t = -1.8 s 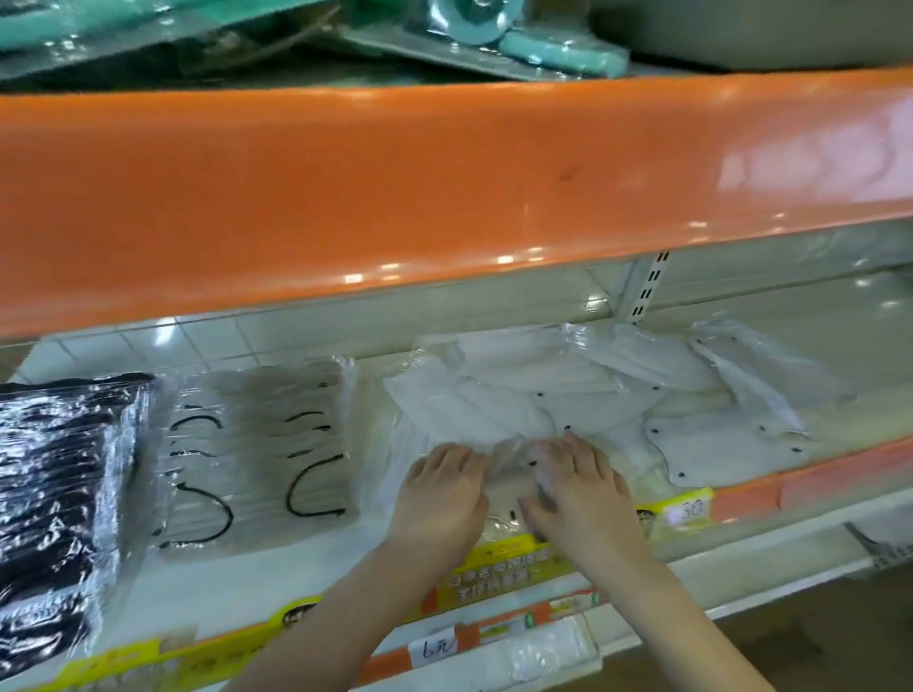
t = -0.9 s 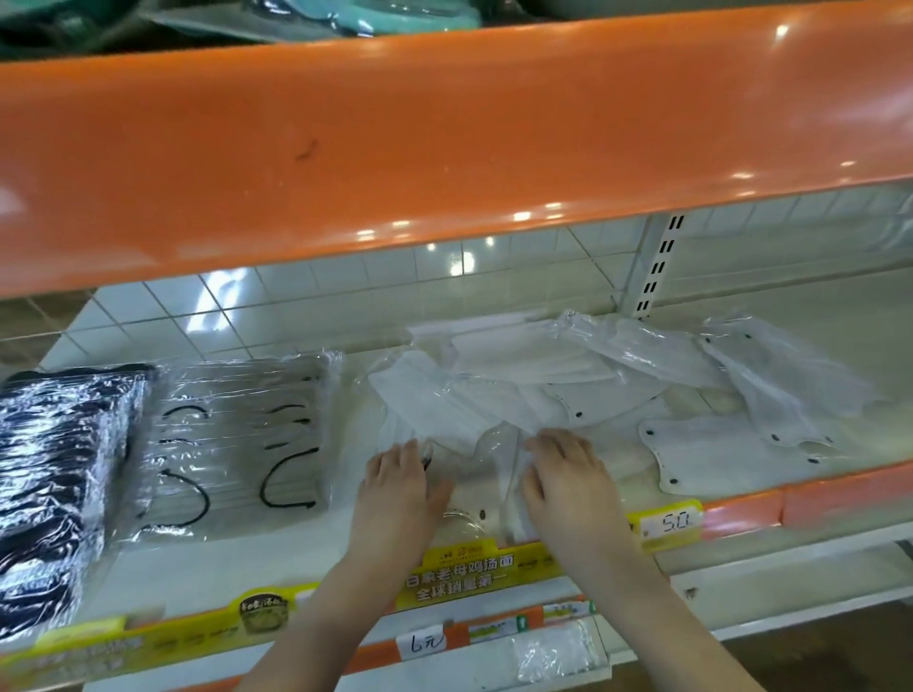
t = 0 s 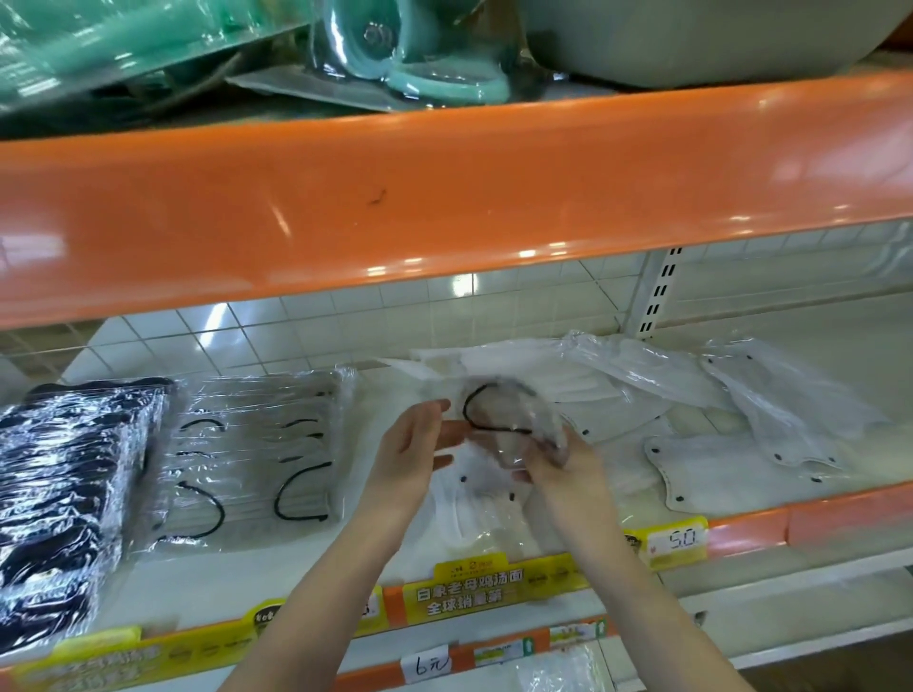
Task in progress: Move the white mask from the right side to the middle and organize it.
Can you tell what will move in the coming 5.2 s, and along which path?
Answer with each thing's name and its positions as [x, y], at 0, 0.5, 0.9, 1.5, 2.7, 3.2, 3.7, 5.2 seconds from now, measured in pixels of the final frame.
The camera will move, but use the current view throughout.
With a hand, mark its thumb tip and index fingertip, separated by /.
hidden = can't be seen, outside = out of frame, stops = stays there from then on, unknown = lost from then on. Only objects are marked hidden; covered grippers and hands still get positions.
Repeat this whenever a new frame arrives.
wrapped off-white mask with black loops: [499, 414] [487, 436] [484, 457] [422, 450] [264, 512] [256, 498] [241, 498] [241, 498]
wrapped off-white mask with black loops: [516, 424] [524, 425] [514, 430] [525, 442] [525, 442] [525, 442] [525, 442] [494, 465]
left hand: [433, 403]/[455, 401] [471, 472]/[461, 421] [465, 488]/[458, 494] [387, 452]/[406, 447] [219, 572]/[235, 550] [220, 557]/[233, 534] [279, 514]/[295, 505] [449, 476]/[464, 462]
right hand: [523, 442]/[514, 440] [557, 452]/[559, 434] [493, 515]/[514, 460] [489, 470]/[474, 454] [258, 575]/[268, 529] [254, 575]/[268, 516] [306, 508]/[303, 480] [531, 468]/[520, 460]

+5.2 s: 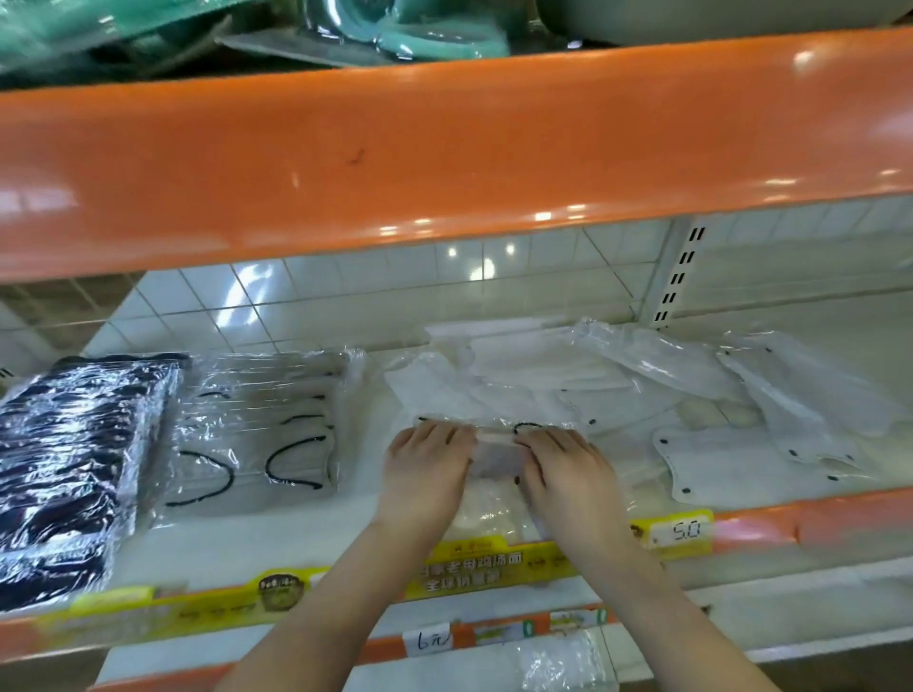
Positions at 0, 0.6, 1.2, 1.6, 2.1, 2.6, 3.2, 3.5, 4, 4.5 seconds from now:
wrapped off-white mask with black loops: [496, 451] [259, 464] [258, 482] [239, 475] [247, 475] stops
wrapped off-white mask with black loops: [621, 457] [621, 457] [621, 457] [621, 457] [621, 457] [621, 457] [609, 440] [643, 399] [637, 378] [577, 406]
left hand: [450, 460]/[465, 447] [208, 472]/[229, 453] [214, 527]/[230, 503] [232, 542]/[235, 510] [372, 520]/[378, 507] [524, 491]/[522, 446] [592, 453]/[563, 394] [615, 396]/[579, 341] [615, 361]/[615, 360] [516, 363]/[523, 360]
right hand: [531, 455]/[521, 447] [319, 484]/[298, 461] [287, 545]/[276, 505] [247, 523]/[272, 490] [464, 525]/[462, 508] [563, 498]/[582, 443] [638, 429]/[642, 427] [685, 384]/[689, 407] [661, 392]/[653, 395] [613, 376]/[589, 369]

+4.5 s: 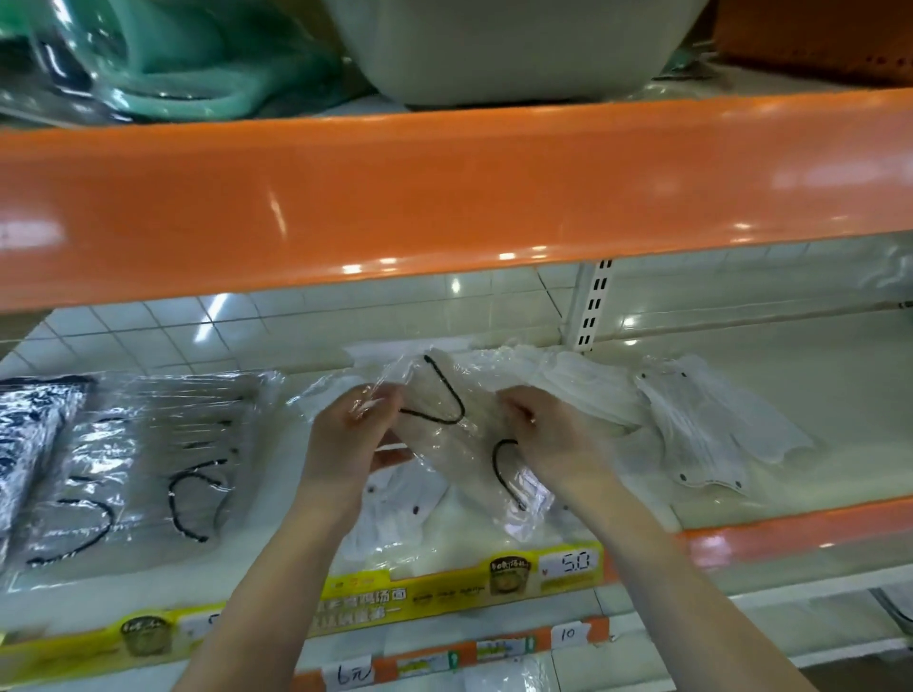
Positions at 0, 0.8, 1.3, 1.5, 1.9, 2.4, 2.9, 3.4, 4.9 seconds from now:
wrapped off-white mask with black loops: [471, 435] [273, 464] [132, 532] [126, 541] [126, 534] [118, 534] stops
wrapped off-white mask with black loops: [528, 430] [528, 430] [528, 430] [528, 430] [528, 430] [528, 430] [528, 430] [525, 448] [508, 433]
left hand: [398, 393]/[404, 391] [234, 477]/[248, 470] [55, 550]/[84, 538] [44, 576]/[74, 562] [20, 596]/[85, 555] [136, 573]/[163, 553] [342, 539]/[360, 519] [515, 471]/[509, 449] [469, 426]/[478, 425]
right hand: [508, 404]/[488, 397] [305, 475]/[273, 451] [198, 560]/[150, 523] [200, 592]/[162, 558] [207, 608]/[175, 553] [178, 572]/[191, 546] [393, 527]/[397, 508] [531, 480]/[531, 452] [565, 436]/[566, 399]

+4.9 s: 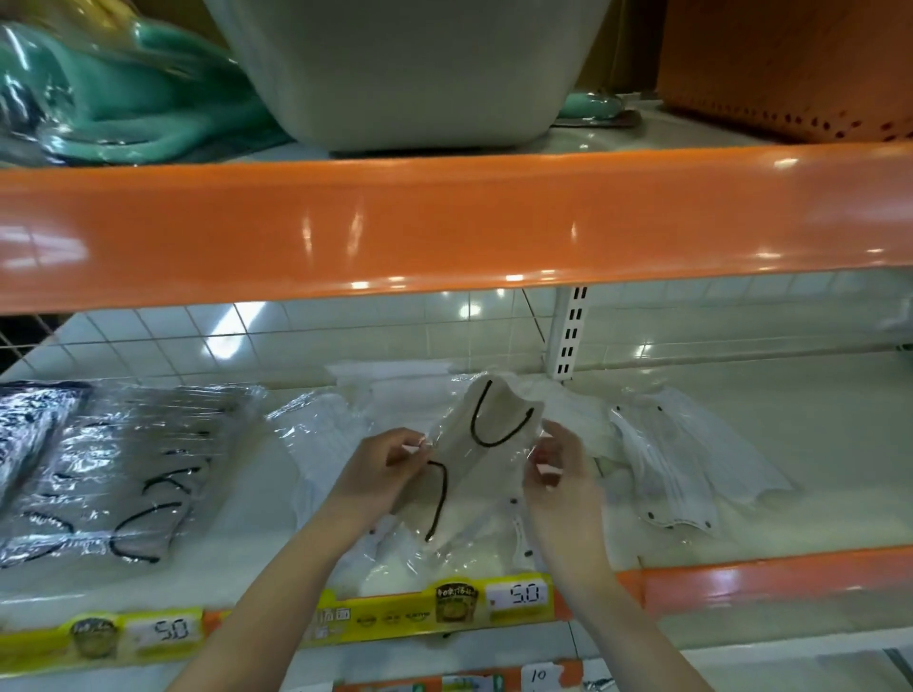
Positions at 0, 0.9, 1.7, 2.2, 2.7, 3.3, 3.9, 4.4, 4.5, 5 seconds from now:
wrapped off-white mask with black loops: [468, 457] [224, 491] [105, 540] [89, 540] [92, 553] stops
wrapped off-white mask with black loops: [659, 467] [659, 467] [659, 467] [659, 467] [659, 467] [659, 467] [659, 467] [651, 470] [646, 468] [596, 450]
left hand: [430, 448]/[437, 447] [146, 529]/[179, 515] outside/[43, 572] [24, 587]/[61, 575] [256, 535]/[280, 540] [504, 453]/[520, 430] [544, 436]/[551, 411] [527, 451]/[539, 429] [533, 446]/[543, 424] [565, 386]/[564, 385]
right hand: [525, 462]/[526, 425] [269, 515]/[230, 484] [129, 604]/[108, 585] [75, 584]/[95, 582] [305, 529]/[313, 524] [540, 472]/[539, 463] [567, 448]/[575, 431] [628, 457]/[627, 443] [644, 441]/[640, 452] [600, 417]/[601, 413]

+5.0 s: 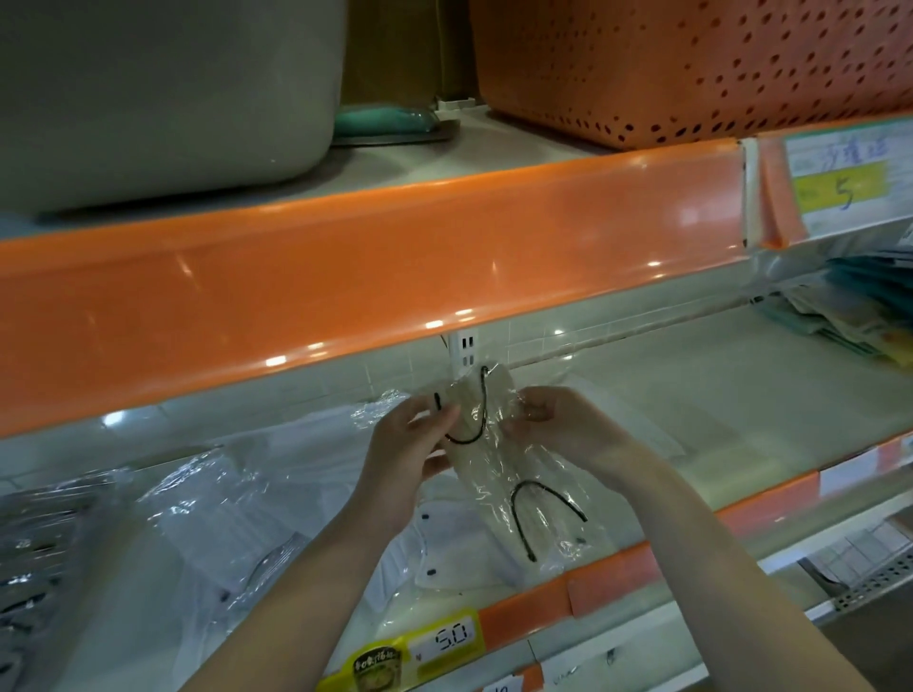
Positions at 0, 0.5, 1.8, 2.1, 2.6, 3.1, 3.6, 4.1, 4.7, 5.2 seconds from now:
wrapped off-white mask with black loops: [502, 464] [397, 471] outside outside outside outside outside stops
left hand: [457, 407]/[458, 405] [340, 474]/[333, 468] outside outside outside outside outside [205, 551]/[222, 512] [212, 505]/[209, 505] [279, 487]/[279, 459]
right hand: [500, 429]/[501, 424] [427, 459]/[420, 454] outside outside outside outside outside/[16, 655] [258, 534]/[280, 489] [298, 488]/[310, 442] [349, 487]/[341, 475]

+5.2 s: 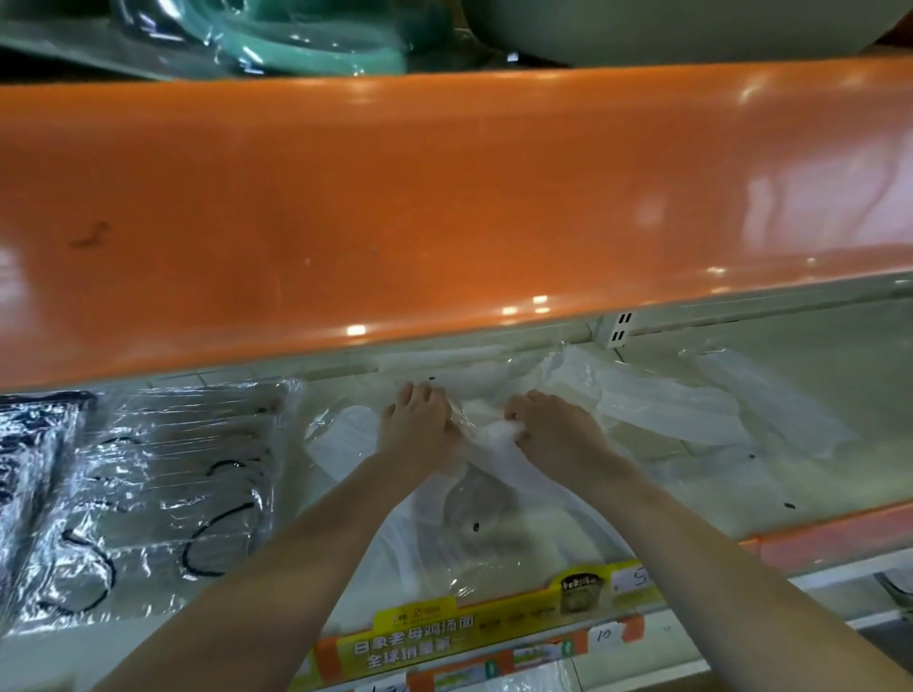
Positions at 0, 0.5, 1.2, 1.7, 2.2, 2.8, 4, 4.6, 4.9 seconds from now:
wrapped off-white mask with black loops: [478, 382] [496, 385] [471, 392] [461, 399] [452, 414] [472, 473] [290, 441] [114, 576] [128, 580]
wrapped off-white mask with black loops: hidden hidden hidden [495, 442] [519, 433] [513, 485] [497, 476] stops
left hand: [447, 415]/[441, 389] [479, 416]/[455, 395] [440, 404]/[423, 419] [426, 356]/[417, 358] [488, 498]/[484, 482] [462, 498]/[462, 443] [220, 452]/[224, 459] [48, 580]/[60, 579] [91, 638]/[90, 615]
right hand: [523, 424]/[509, 411] [507, 455]/[515, 455] [475, 430]/[481, 414] [498, 402]/[489, 398] [508, 403]/[532, 376] [492, 427]/[459, 417] [373, 463]/[367, 471] [219, 590]/[186, 598] [192, 621]/[192, 620]

